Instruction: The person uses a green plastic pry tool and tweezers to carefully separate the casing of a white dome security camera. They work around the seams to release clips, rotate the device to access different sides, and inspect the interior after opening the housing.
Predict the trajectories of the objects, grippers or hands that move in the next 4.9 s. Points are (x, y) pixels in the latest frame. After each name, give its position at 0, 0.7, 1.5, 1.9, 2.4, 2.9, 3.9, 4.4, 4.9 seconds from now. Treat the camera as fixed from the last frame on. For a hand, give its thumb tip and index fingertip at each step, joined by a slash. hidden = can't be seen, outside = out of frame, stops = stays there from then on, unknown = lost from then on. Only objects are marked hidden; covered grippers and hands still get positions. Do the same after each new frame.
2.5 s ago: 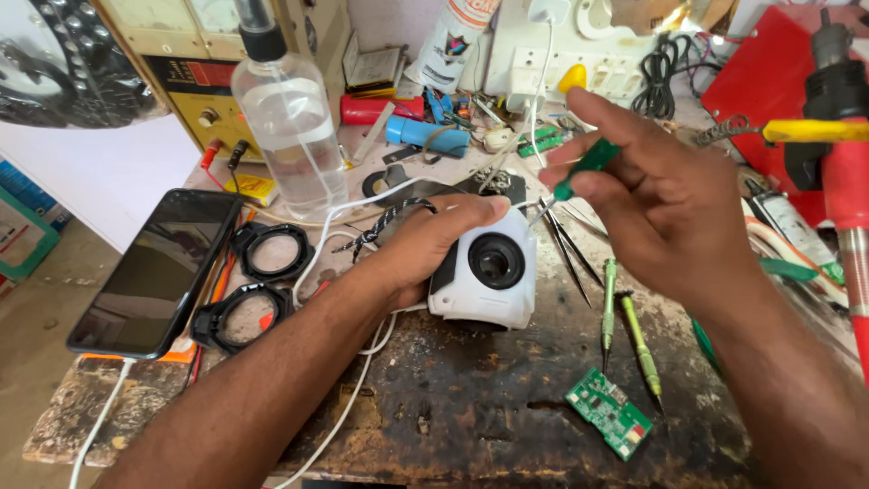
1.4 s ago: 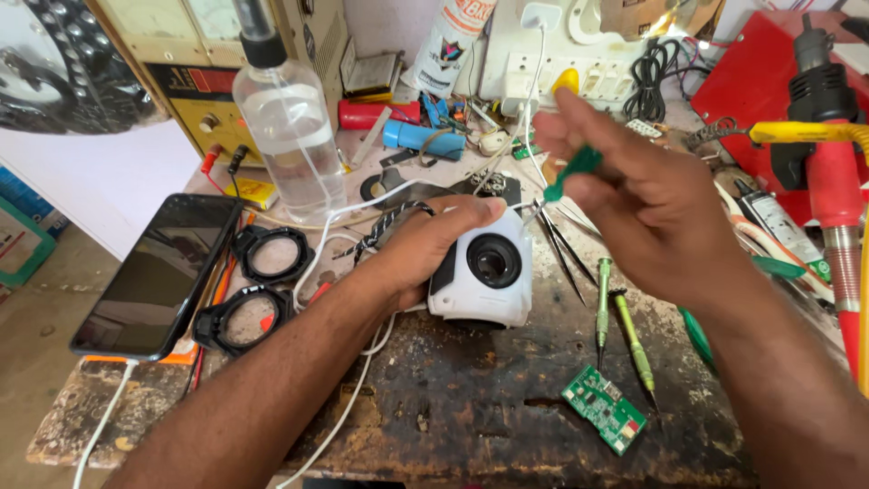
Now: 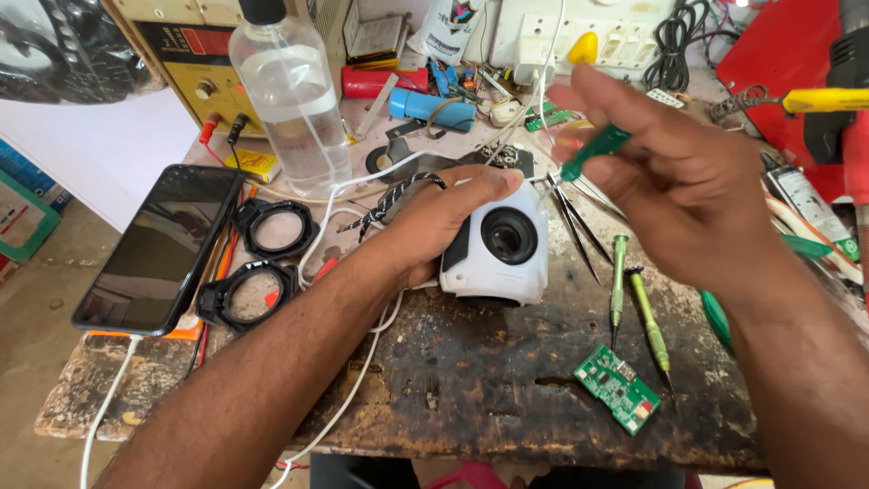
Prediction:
white and black camera housing: (497, 244) (496, 239) (496, 237) (496, 239) (474, 213) (480, 216) (476, 218) stops
dark green-handled screwdriver: (581, 160) (612, 134) (650, 113) (657, 94) (682, 81) (633, 111) (604, 164) (612, 198) (612, 198)
black tweezers: (577, 225) (577, 225) (577, 225) (577, 225) (577, 225) (577, 225) (577, 225) (553, 197) (654, 113)
left hand: (510, 177)/(524, 191) (508, 173)/(518, 185) (505, 174)/(514, 183) (504, 171)/(517, 176) (476, 192)/(474, 108) (483, 190)/(474, 112) (475, 185)/(472, 110) stops
right hand: (588, 160)/(588, 79) (589, 146)/(601, 73) (579, 153)/(607, 65) (576, 166)/(618, 55) (617, 147)/(738, 38) (590, 149)/(632, 59) (572, 187)/(582, 148) (561, 210)/(582, 211) (578, 155)/(604, 121)

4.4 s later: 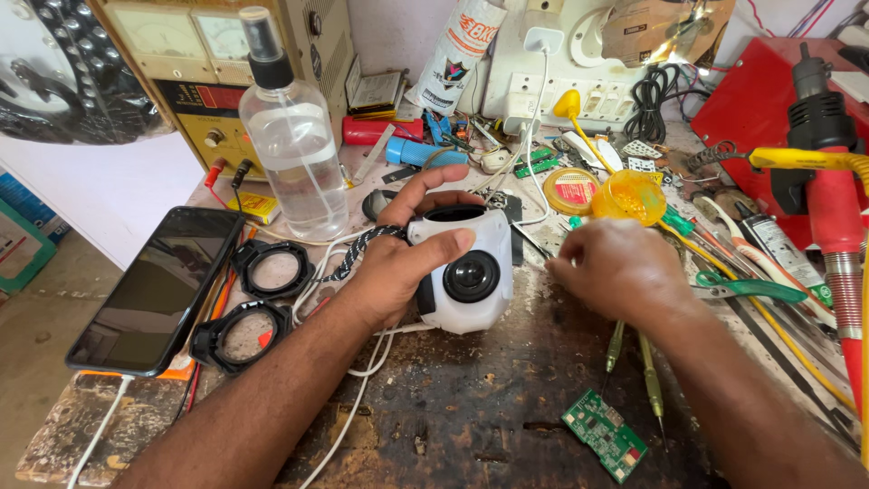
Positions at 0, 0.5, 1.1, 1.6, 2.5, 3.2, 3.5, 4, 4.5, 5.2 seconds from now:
black tweezers: (538, 247) (616, 185) (609, 169) (597, 215) (592, 251) (568, 259) (579, 249) (606, 229) (545, 265) (592, 223)
right hand: (547, 258)/(567, 258) (557, 213)/(579, 184) (580, 189)/(588, 162) (552, 220)/(572, 197) (525, 238)/(563, 224) (511, 244)/(539, 229) (519, 239)/(552, 225) (533, 230)/(568, 212) (506, 253)/(522, 237) (525, 234)/(550, 215)

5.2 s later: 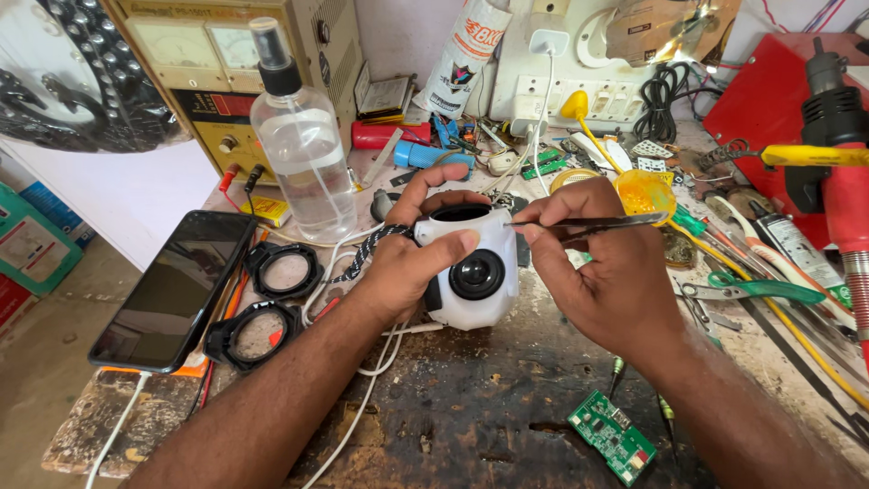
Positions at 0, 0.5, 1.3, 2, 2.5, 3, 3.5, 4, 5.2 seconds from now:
white and black camera housing: (468, 266) (466, 267) (463, 269) (470, 259) (479, 271) (515, 261) (514, 260) (526, 265) (543, 282)
black tweezers: (591, 223) (555, 260) (586, 259) (670, 143) (649, 145) (647, 137) (584, 181) (609, 175) (602, 192)
left hand: (468, 242)/(460, 171) (466, 235)/(458, 173) (458, 232)/(458, 177) (527, 289)/(588, 249) (492, 331)/(566, 266) (523, 313)/(585, 225) (542, 312)/(523, 168) (535, 342)/(515, 216) (564, 344)/(524, 215)
right hand: (529, 236)/(553, 217) (518, 256)/(525, 238) (533, 242)/(545, 231) (612, 167)/(638, 145) (595, 176)/(612, 155) (594, 177)/(611, 154) (535, 238)/(563, 220) (555, 235)/(590, 227) (556, 249)/(602, 246)

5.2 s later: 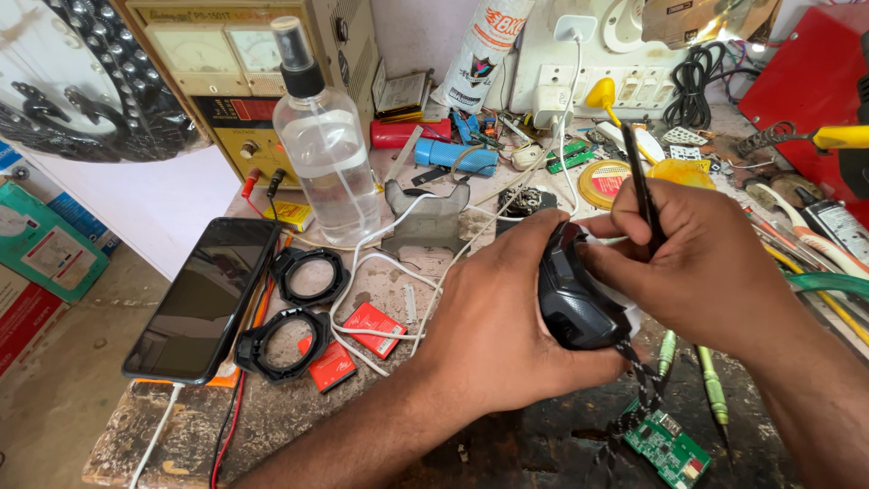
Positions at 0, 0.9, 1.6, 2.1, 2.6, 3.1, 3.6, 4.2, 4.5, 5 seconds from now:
white and black camera housing: (581, 288) (538, 272) (527, 273) (493, 257) (503, 237) (505, 242) (526, 278) (534, 271) (519, 248) (522, 247)
dark green-handled screwdriver: (631, 256) (631, 256) (631, 256) (631, 256) (631, 256) (631, 256) (605, 255) (665, 162) (710, 143) (708, 148)
black tweezers: (642, 190) (648, 174) (653, 197) (579, 246) (587, 258) (597, 272) (608, 290) stops
left hand: (610, 356)/(560, 218) (558, 312)/(546, 201) (498, 251)/(535, 225) (421, 193)/(494, 201) (427, 173)/(495, 178) (555, 284)/(472, 199) (529, 339)/(527, 215) (530, 334)/(527, 204) (538, 311)/(491, 180) (550, 311)/(485, 185)
right hand: (592, 251)/(644, 248) (593, 259)/(627, 230) (617, 196)/(607, 221) (571, 269)/(591, 249) (524, 319)/(551, 166) (487, 348)/(540, 188) (609, 256)/(612, 245) (652, 174)/(675, 109) (698, 179)/(780, 82) (690, 185)/(784, 73)

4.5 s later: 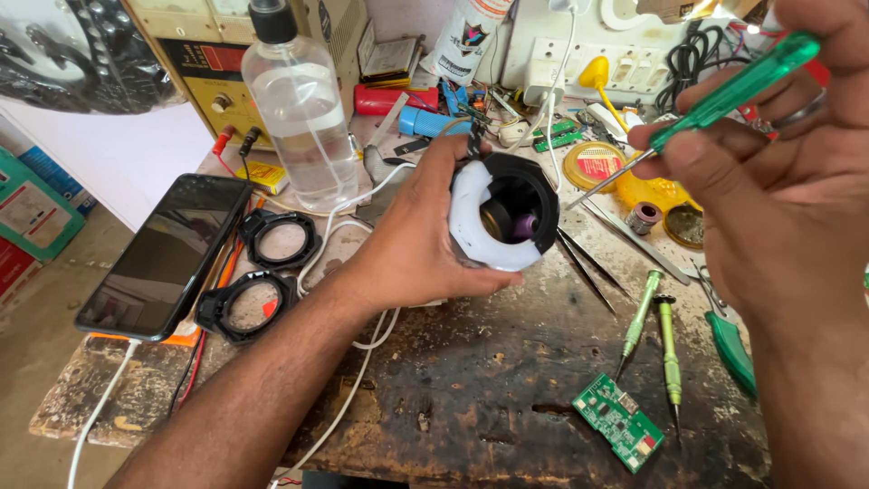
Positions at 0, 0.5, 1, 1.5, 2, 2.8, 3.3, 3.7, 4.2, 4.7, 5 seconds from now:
white and black camera housing: (501, 215) (504, 214) (501, 234) (495, 230) (491, 223) (494, 232) (487, 265) stops
dark green-handled screwdriver: (703, 114) (699, 118) (639, 152) (570, 217) (527, 252) (563, 255) (585, 235) (549, 209) (526, 202) (534, 217) (531, 230)
left hand: (515, 280)/(478, 142) (527, 280)/(472, 147) (514, 288)/(491, 174) (512, 277)/(479, 171) (508, 269)/(475, 160) (512, 277)/(480, 168) (509, 310)/(494, 226) (496, 315)/(490, 215) (499, 312)/(498, 228) (497, 313)/(498, 229) (499, 316)/(483, 216)
right hand: (687, 151)/(781, 52) (678, 157)/(786, 42) (614, 183)/(695, 79) (564, 238)/(587, 183) (570, 275)/(562, 267) (565, 272)/(543, 234) (549, 236)/(554, 161) (539, 217)/(529, 125) (522, 210)/(510, 155) (514, 218)/(514, 163) (551, 172)/(519, 167)

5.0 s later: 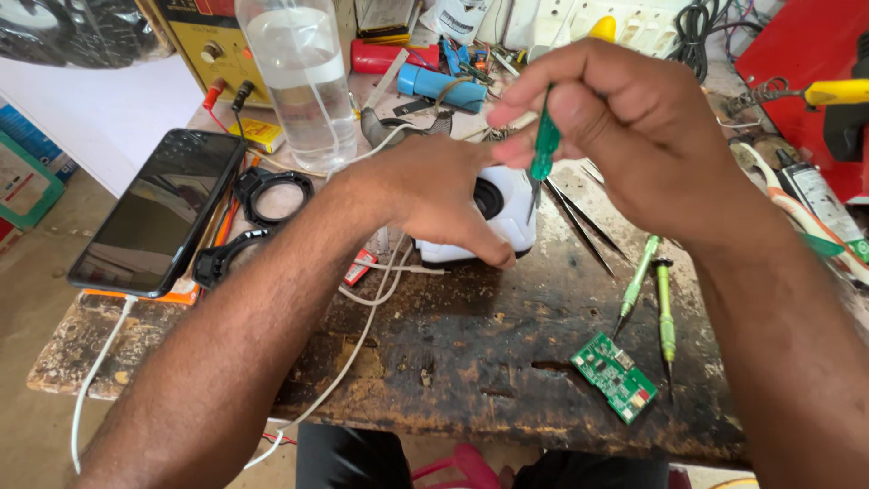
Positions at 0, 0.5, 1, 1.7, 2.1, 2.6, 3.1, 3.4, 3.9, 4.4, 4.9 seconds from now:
dark green-handled screwdriver: (543, 152) (567, 153) (586, 161) (553, 168) (556, 162) (552, 175) (558, 173) (559, 184) (545, 171) (572, 176) (557, 179)
left hand: (497, 268)/(482, 168) (495, 267)/(495, 187) (499, 267)/(496, 180) (496, 270)/(496, 179) (496, 272)/(502, 177) (497, 274)/(506, 179) (495, 277)/(501, 186) (492, 280)/(511, 173) (495, 274)/(500, 188) (495, 279)/(506, 184) (496, 278)/(516, 158)
right hand: (561, 105)/(525, 102) (565, 150)/(548, 74) (584, 169)/(573, 92) (534, 164)/(524, 93) (550, 159)/(534, 93) (541, 176)/(529, 117) (547, 185)/(524, 121) (540, 201)/(497, 133) (541, 183)/(517, 93) (552, 214)/(541, 117) (563, 180)/(529, 109)

